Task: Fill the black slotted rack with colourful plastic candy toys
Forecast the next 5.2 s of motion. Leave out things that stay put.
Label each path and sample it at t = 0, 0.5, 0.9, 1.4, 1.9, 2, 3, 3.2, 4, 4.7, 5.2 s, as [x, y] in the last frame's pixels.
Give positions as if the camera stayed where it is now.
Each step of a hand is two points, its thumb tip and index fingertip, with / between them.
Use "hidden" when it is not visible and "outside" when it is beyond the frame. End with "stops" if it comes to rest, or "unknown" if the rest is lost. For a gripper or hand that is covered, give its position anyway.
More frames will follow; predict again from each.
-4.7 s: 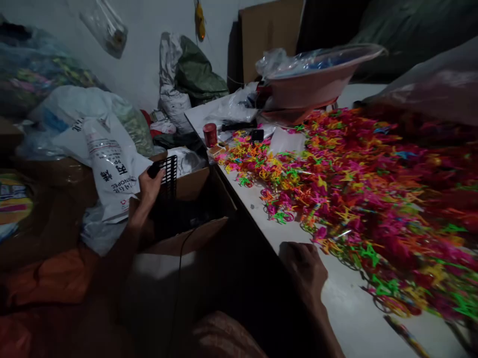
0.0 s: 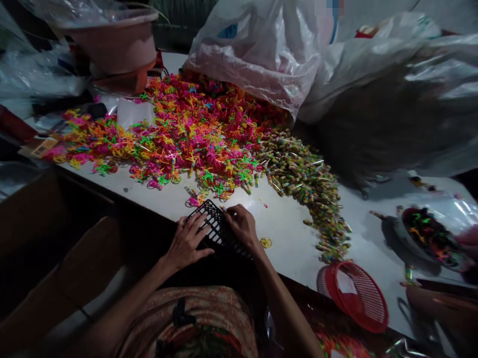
black slotted rack: [220, 229] [222, 231] [217, 228] [216, 222] [219, 221] [218, 222] [226, 219] stops
green and pink candy toy: hidden hidden hidden hidden hidden [233, 189] [211, 201] [209, 202] [196, 209] [199, 200] [197, 206]
left hand: [209, 243]/[210, 227] [207, 245]/[211, 239] [202, 237]/[206, 232] [206, 230]/[207, 227] [198, 227]/[198, 216] [196, 227]/[197, 218] [195, 213]/[197, 205] [193, 213]/[196, 204] [191, 212]/[196, 206] [199, 203]/[201, 201] [197, 205]/[199, 207]
right hand: [226, 215]/[224, 215] [199, 193]/[197, 194] [207, 175]/[203, 173] [258, 204]/[254, 196] [244, 193]/[239, 187] [236, 192]/[230, 189] [206, 211]/[210, 207] [205, 207]/[208, 208] [196, 210]/[196, 211] [205, 182]/[204, 184] [210, 212]/[211, 211]

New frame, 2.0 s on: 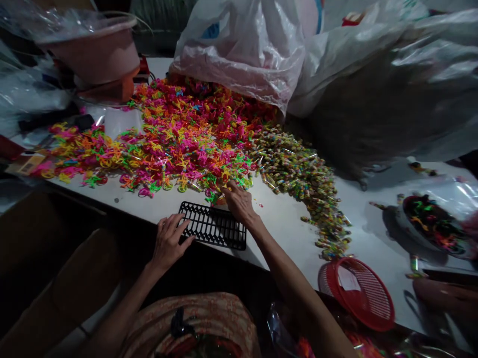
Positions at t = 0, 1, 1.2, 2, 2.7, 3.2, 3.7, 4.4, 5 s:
black slotted rack: [213, 226] [220, 223] [221, 222] [221, 223] [223, 221] [221, 222] [221, 223] [221, 221] [227, 218]
green and pink candy toy: [226, 191] [203, 205] [201, 206] [189, 214] [193, 205] [190, 211] [190, 211] [192, 210] [194, 202]
yellow and pink candy toy: hidden hidden hidden hidden hidden [207, 210] [203, 227] [189, 234] [192, 232]
left hand: [190, 233]/[190, 223] [188, 219]/[190, 211] [187, 218]/[189, 209] [185, 218]/[190, 211] [193, 208]/[195, 206] [190, 211]/[192, 212] [189, 210]/[192, 212] [182, 209]/[186, 199] [199, 208]/[193, 189]
right hand: [229, 194]/[223, 192] [199, 216]/[203, 211] [198, 212]/[201, 212] [189, 215]/[190, 217] [197, 186]/[196, 188] [203, 217]/[204, 216] [197, 232]/[197, 234] [199, 235]/[194, 228] [246, 191]/[249, 192]

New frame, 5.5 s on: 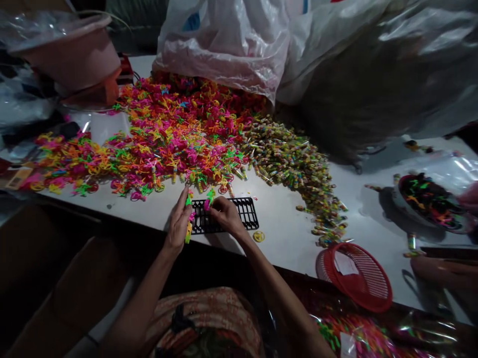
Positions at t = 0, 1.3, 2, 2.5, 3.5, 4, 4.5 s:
green and red candy toy: hidden hidden hidden hidden hidden [222, 199] [208, 218]
left hand: [191, 202]/[187, 185] [201, 205]/[204, 186] [202, 205]/[203, 187] [201, 206]/[203, 187] [201, 205]/[202, 186] [200, 203]/[203, 185] [195, 200]/[201, 184]
right hand: [209, 209]/[210, 209] [238, 191]/[240, 191] [240, 181]/[237, 184] [253, 179]/[250, 182] [254, 177]/[251, 175] [218, 209]/[222, 208] [198, 224]/[202, 227]

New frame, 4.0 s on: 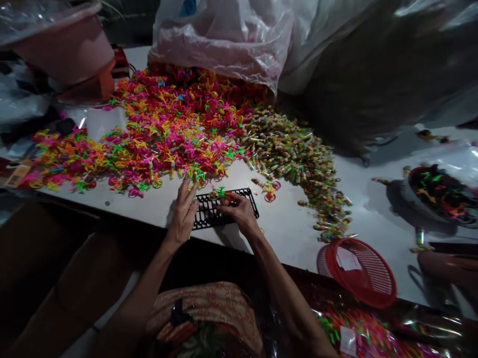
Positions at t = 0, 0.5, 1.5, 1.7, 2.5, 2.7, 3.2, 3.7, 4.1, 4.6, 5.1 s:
black slotted rack: [223, 209] [223, 208] [215, 210] [212, 210] [214, 206] [215, 205] [215, 206] [215, 205] [214, 206] [213, 205] [206, 208]
green and red candy toy: [220, 195] [206, 214] [187, 223] hidden hidden hidden hidden hidden hidden hidden hidden
pink-wheeled candy toy: hidden hidden [232, 164] [218, 187] hidden hidden hidden hidden hidden hidden hidden
orange and pink candy toy: hidden hidden hidden hidden hidden [228, 168] [207, 190] [207, 206] [213, 211] [198, 219] [187, 223]
left hand: [197, 199]/[200, 181] [191, 196]/[198, 180] [191, 204]/[190, 184] [189, 204]/[190, 183] [192, 204]/[197, 186] [191, 202]/[194, 185] [190, 201]/[194, 184] [190, 201]/[195, 184] [188, 201]/[195, 184] [197, 204]/[194, 185] [190, 205]/[188, 186]
right hand: [216, 205]/[220, 203] [196, 220]/[200, 223] [230, 167]/[226, 167] [218, 190]/[216, 191] [196, 202]/[191, 201] [227, 170]/[224, 172] [208, 203]/[208, 203] [201, 214]/[205, 217] [199, 213]/[208, 216] [195, 225]/[195, 225] [213, 175]/[209, 174]

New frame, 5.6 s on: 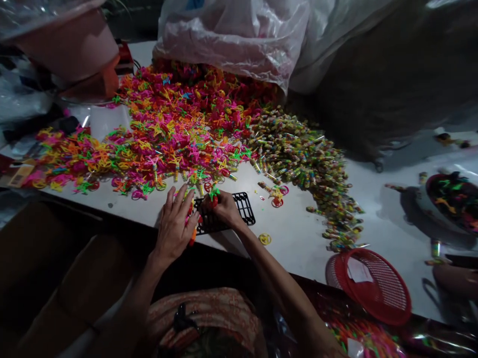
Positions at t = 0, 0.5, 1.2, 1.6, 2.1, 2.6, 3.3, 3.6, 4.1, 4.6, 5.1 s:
green, yellow and magenta candy toy: hidden hidden [209, 199] [216, 214] [206, 219] [193, 235] [196, 232] [197, 232] [197, 234] [197, 231] [192, 240]
yellow and magenta candy toy: hidden hidden hidden hidden hidden hidden [220, 183] [212, 196] hidden hidden hidden
left hand: [195, 212]/[194, 190] [200, 216]/[203, 194] [192, 211]/[196, 193] [192, 210]/[198, 194] [193, 210]/[199, 197] [199, 214]/[204, 208] [199, 207]/[202, 192] [198, 206]/[202, 191] [201, 208]/[207, 194] [199, 207]/[205, 194] [193, 212]/[198, 199]
right hand: [205, 202]/[206, 204] [197, 205]/[193, 205] [206, 209]/[209, 209] [202, 220]/[212, 217] [196, 227]/[200, 231] [200, 225]/[197, 224] [222, 194]/[223, 191] [199, 202]/[202, 202] [208, 197]/[204, 192] [241, 190]/[244, 192] [223, 212]/[220, 207]

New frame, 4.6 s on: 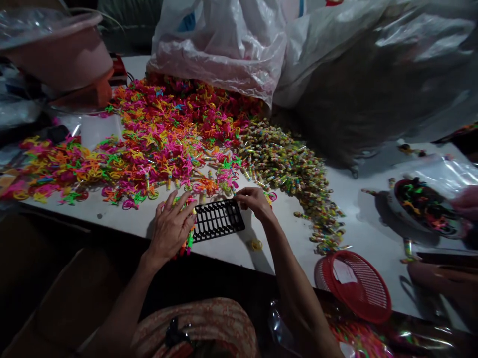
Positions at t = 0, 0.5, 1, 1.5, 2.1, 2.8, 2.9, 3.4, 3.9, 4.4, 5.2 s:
black slotted rack: [209, 221] [205, 224] [205, 220] [204, 222] [202, 223] [203, 221] [203, 221] [200, 227] [201, 224] stops
green, yellow and magenta candy toy: [190, 240] [185, 248] [185, 245] [185, 247] [184, 246] hidden hidden hidden hidden hidden hidden
pink and lime candy toy: hidden [208, 206] [210, 220] [205, 218] [207, 215] [190, 233] [189, 242] [186, 246] [186, 247] [187, 247] [189, 243]
orange and magenta candy toy: hidden hidden hidden hidden hidden hidden hidden [209, 190] [212, 200] [199, 207] hidden
orange-wheeled candy toy: hidden hidden hidden hidden hidden hidden hidden hidden hidden [216, 188] [207, 196]
left hand: [192, 215]/[198, 202] [186, 220]/[191, 207] [184, 219]/[189, 206] [191, 219]/[194, 218] [187, 221]/[193, 212] [196, 224]/[196, 210] [193, 225]/[195, 218] [189, 226]/[195, 205] [190, 226]/[192, 206] [191, 225]/[192, 200] [193, 222]/[194, 201]
right hand: [233, 198]/[236, 200] [216, 220]/[213, 215] [196, 231]/[205, 230] [200, 227]/[201, 227] [211, 223]/[210, 222] [197, 242]/[190, 238] [196, 242]/[191, 238] [205, 199]/[209, 204] [210, 212]/[213, 210] [190, 214]/[191, 216] [216, 203]/[212, 199]

